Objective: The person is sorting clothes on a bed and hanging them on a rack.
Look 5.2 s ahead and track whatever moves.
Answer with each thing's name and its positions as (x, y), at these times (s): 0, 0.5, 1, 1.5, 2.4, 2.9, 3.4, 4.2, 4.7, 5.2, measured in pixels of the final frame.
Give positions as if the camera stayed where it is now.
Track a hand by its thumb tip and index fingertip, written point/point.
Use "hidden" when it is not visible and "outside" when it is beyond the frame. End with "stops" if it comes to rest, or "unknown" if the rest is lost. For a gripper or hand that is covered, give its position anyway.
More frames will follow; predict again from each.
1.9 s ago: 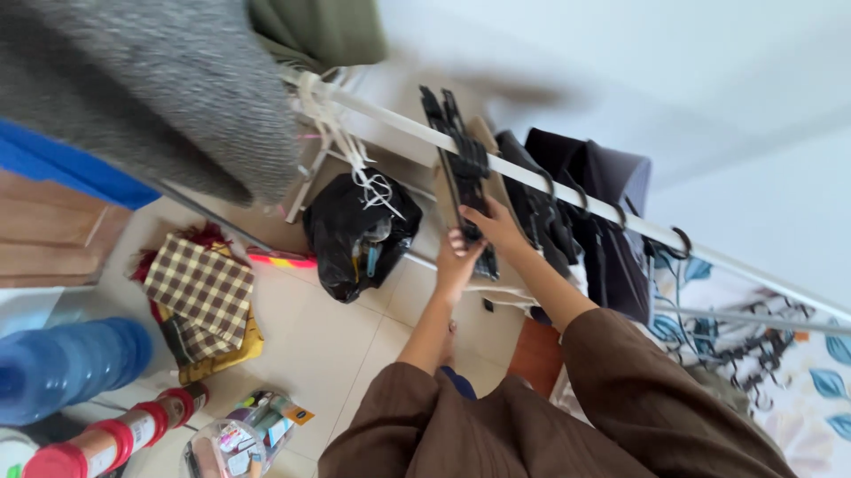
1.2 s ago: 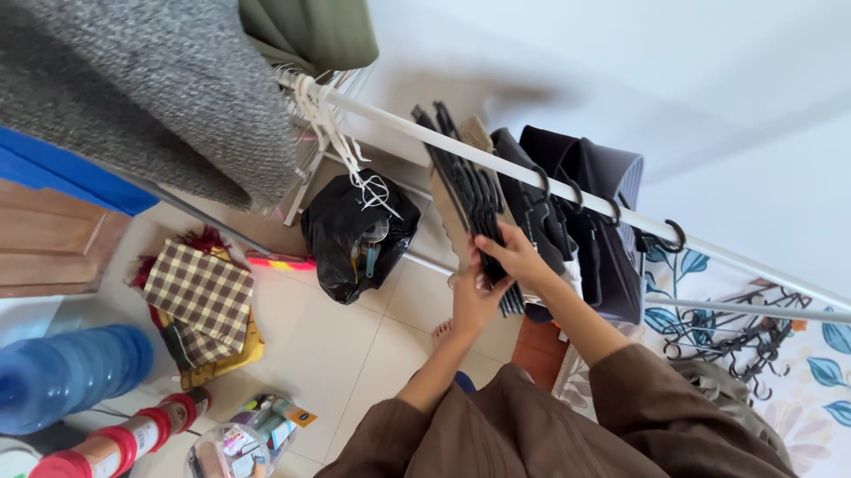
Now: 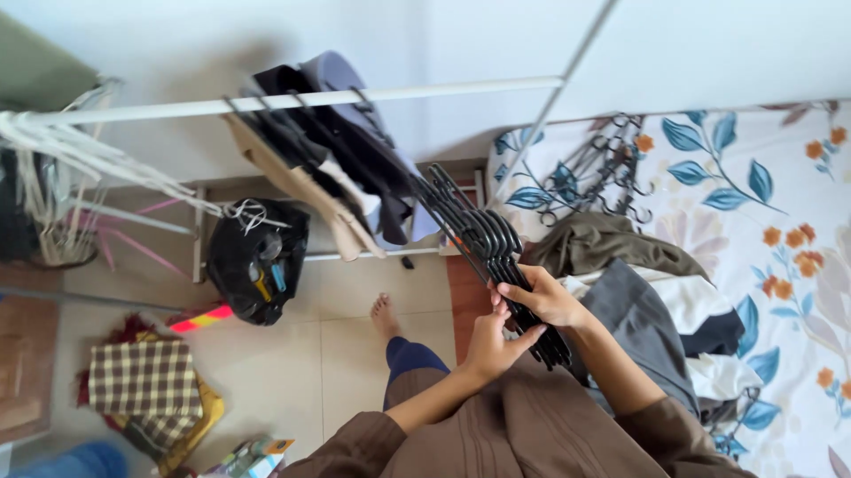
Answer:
bunch of black hangers: (492, 259) (563, 253) (575, 195) (563, 186) (507, 121) stops
beige garment on hanger: (293, 183) (293, 183) (293, 183) (293, 183) (316, 168) (291, 151) (244, 153) (187, 121) stops
charcoal garment on hanger: (312, 162) (312, 162) (312, 162) (312, 162) (347, 151) (330, 149) (290, 156) (268, 150) stops
black garment on hanger: (339, 153) (339, 153) (339, 153) (339, 153) (339, 153) (339, 153) (339, 153) (339, 153) (369, 151) (350, 157)
lavender striped garment on hanger: (372, 139) (372, 139) (372, 139) (372, 139) (372, 139) (372, 139) (372, 139) (372, 139) (409, 134) (369, 138)
left hand: (541, 330)/(523, 318) (564, 319)/(556, 305) (572, 259)/(566, 246) (554, 238)/(549, 232) (383, 193)/(364, 186) (346, 197)/(335, 190) (297, 200)/(285, 196) (335, 200)/(332, 197) (434, 175)/(421, 180) (387, 172)/(388, 193)
right hand: (499, 290)/(492, 291) (544, 264)/(533, 266) (558, 207)/(547, 212) (550, 202)/(541, 204) (401, 187)/(399, 167) (370, 187)/(370, 170) (320, 194)/(323, 177) (385, 180)/(382, 173) (453, 175)/(457, 155) (420, 173)/(415, 154)

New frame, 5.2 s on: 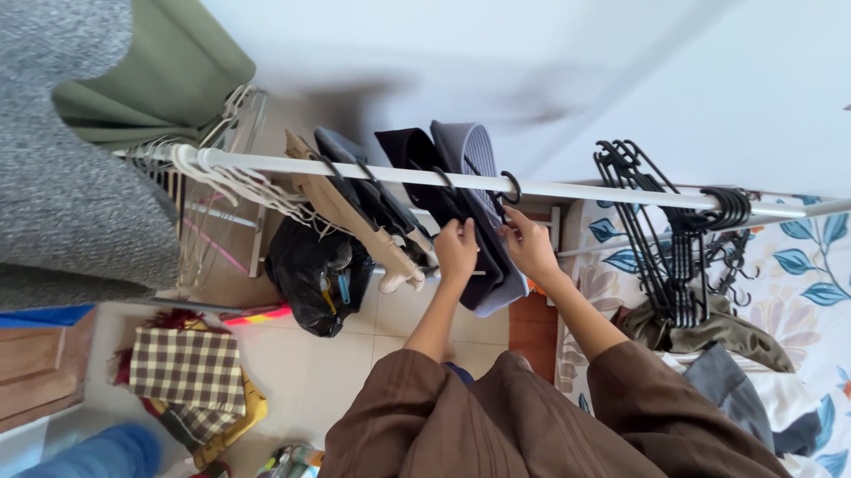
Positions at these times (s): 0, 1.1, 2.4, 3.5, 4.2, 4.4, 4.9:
beige garment on hanger: (352, 219) (352, 219) (300, 217) (307, 213) stops
charcoal garment on hanger: (372, 199) (377, 172) (411, 206) (384, 189) (377, 190) (377, 181) (334, 311)
black garment on hanger: (439, 199) (410, 167) (455, 194) (428, 176) (422, 172) (425, 171) (413, 325)
lavender striped garment on hanger: (481, 206) (420, 190) (420, 190) (420, 190) (420, 190) (420, 190) (441, 169)
left hand: (472, 218)/(467, 237) (413, 221)/(410, 221) (359, 245)/(358, 238) (436, 233)/(431, 228) (390, 217)/(390, 222) (382, 212)/(381, 218) (415, 256)/(405, 247)
right hand: (507, 225)/(505, 204) (428, 225)/(430, 217) (358, 220)/(361, 203) (442, 232)/(440, 212) (414, 221)/(413, 203) (418, 217)/(419, 200) (459, 232)/(467, 202)

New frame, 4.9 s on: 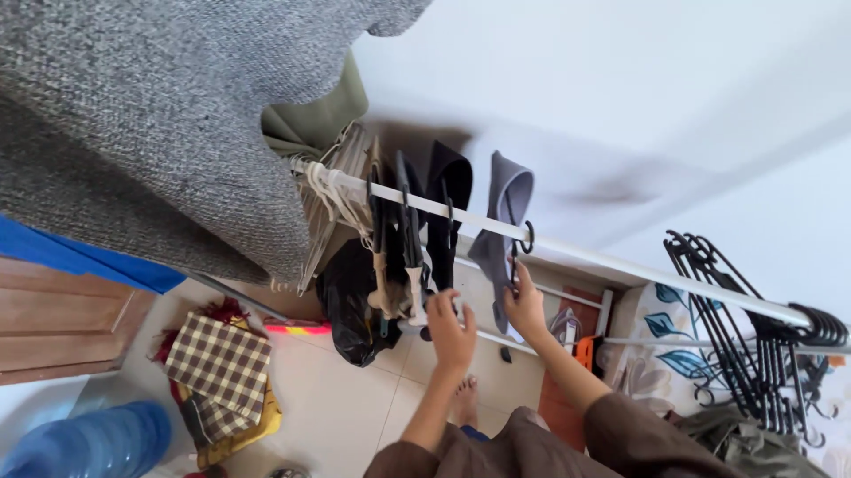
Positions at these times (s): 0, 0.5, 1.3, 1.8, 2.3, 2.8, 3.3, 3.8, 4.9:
lavender striped garment on hanger: (503, 226) (488, 245) (314, 226) stops
left hand: (464, 304)/(455, 294) (479, 348)/(474, 337) (594, 455)/(599, 447) outside outside outside outside outside (704, 397)/(694, 392)
right hand: (506, 287)/(517, 260) (480, 290)/(484, 262) outside/(635, 477) outside outside outside outside outside (726, 420)/(729, 403)

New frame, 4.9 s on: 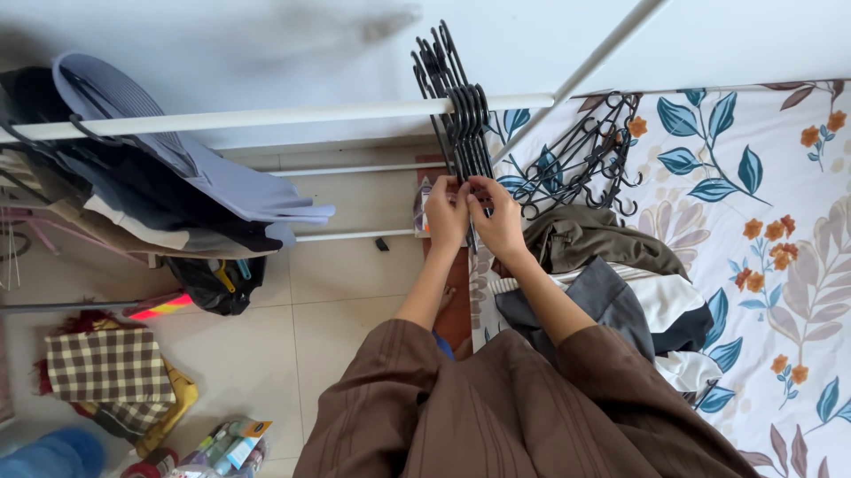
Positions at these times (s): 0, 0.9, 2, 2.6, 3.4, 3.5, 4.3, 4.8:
single black hanger: hidden (547, 333) (679, 429) (675, 425) (678, 431) (680, 434) (690, 443) (681, 422)
dark gray garment: (598, 303) (598, 303) (620, 342) (610, 349) (609, 330) (600, 322) (630, 331) (649, 351)
left hand: (465, 182)/(459, 182) (550, 382)/(550, 374) (611, 369)/(616, 363) (606, 359)/(608, 358) (629, 373)/(658, 352) (621, 388)/(653, 391) (649, 409)/(645, 408) (673, 427)/(669, 422)
right hand: (471, 194)/(472, 176) (568, 354)/(569, 341) (677, 438)/(672, 431) (671, 440)/(664, 432) (674, 445)/(667, 438) (675, 449)/(668, 441) (687, 458)/(678, 449) (662, 419)/(674, 422)

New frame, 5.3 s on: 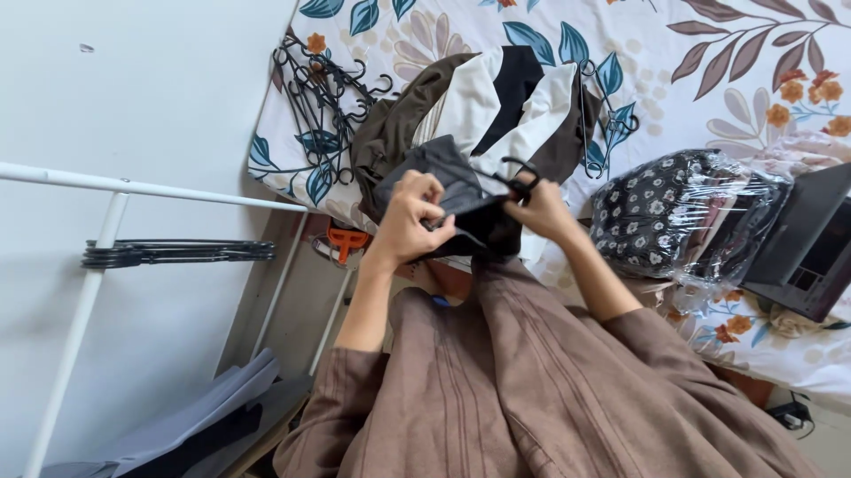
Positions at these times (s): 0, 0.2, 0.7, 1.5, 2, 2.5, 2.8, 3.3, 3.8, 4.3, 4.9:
single black hanger: (512, 186) (529, 168) (548, 151) (581, 197) (576, 247) (525, 231) (521, 209) (509, 152) (426, 152) (414, 162) (410, 171)
dark gray garment: (459, 206) (461, 205) (469, 209) (479, 210) (461, 204) (435, 199) (428, 207) (430, 202) (445, 197) (452, 207) (458, 210)
left hand: (452, 223)/(425, 230) (434, 242)/(418, 241) (447, 200)/(435, 199) (419, 201)/(436, 159) (433, 192)/(459, 158) (487, 224)/(502, 203) (472, 196)/(485, 190) (449, 154)/(456, 144) (374, 160)/(379, 151) (373, 167)/(376, 162) (372, 174)/(374, 169)
right hand: (507, 206)/(513, 198) (522, 187)/(530, 180) (540, 192)/(557, 189) (588, 212)/(592, 220) (575, 255)/(570, 250) (520, 231)/(523, 218) (519, 215)/(524, 220) (464, 220)/(482, 200) (548, 181)/(539, 174) (613, 161)/(556, 180) (612, 189)/(566, 192)

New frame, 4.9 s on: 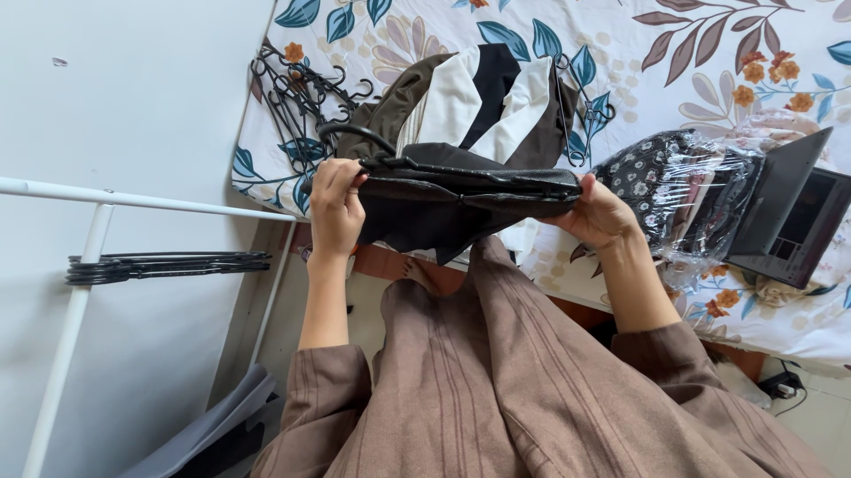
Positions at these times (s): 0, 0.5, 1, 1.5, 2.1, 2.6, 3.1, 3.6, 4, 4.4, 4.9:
single black hanger: (396, 167) (410, 188) (440, 183) (463, 170) (465, 164) (466, 170) (498, 173) (479, 169) (427, 232) (350, 330) (209, 457)
dark gray garment: (445, 203) (449, 204) (456, 206) (454, 211) (451, 210) (455, 206) (466, 209) (463, 213) (446, 259) (383, 339) (261, 477)
left hand: (358, 172)/(361, 167) (378, 188)/(384, 182) (407, 190)/(414, 181) (417, 184)/(427, 173) (419, 179)/(430, 166) (397, 171)/(415, 160) (435, 209)/(425, 175) (400, 193)/(409, 182) (355, 253)/(356, 242) (291, 371)/(284, 367) outside
right hand: (592, 175)/(549, 182) (557, 190)/(555, 188) (580, 201)/(586, 189) (522, 212)/(520, 198) (504, 178)/(519, 160) (527, 187)/(527, 179) (546, 188)/(549, 182) (539, 195)/(547, 174) (499, 262)/(505, 262) (434, 325)/(440, 327) (319, 422)/(332, 419)

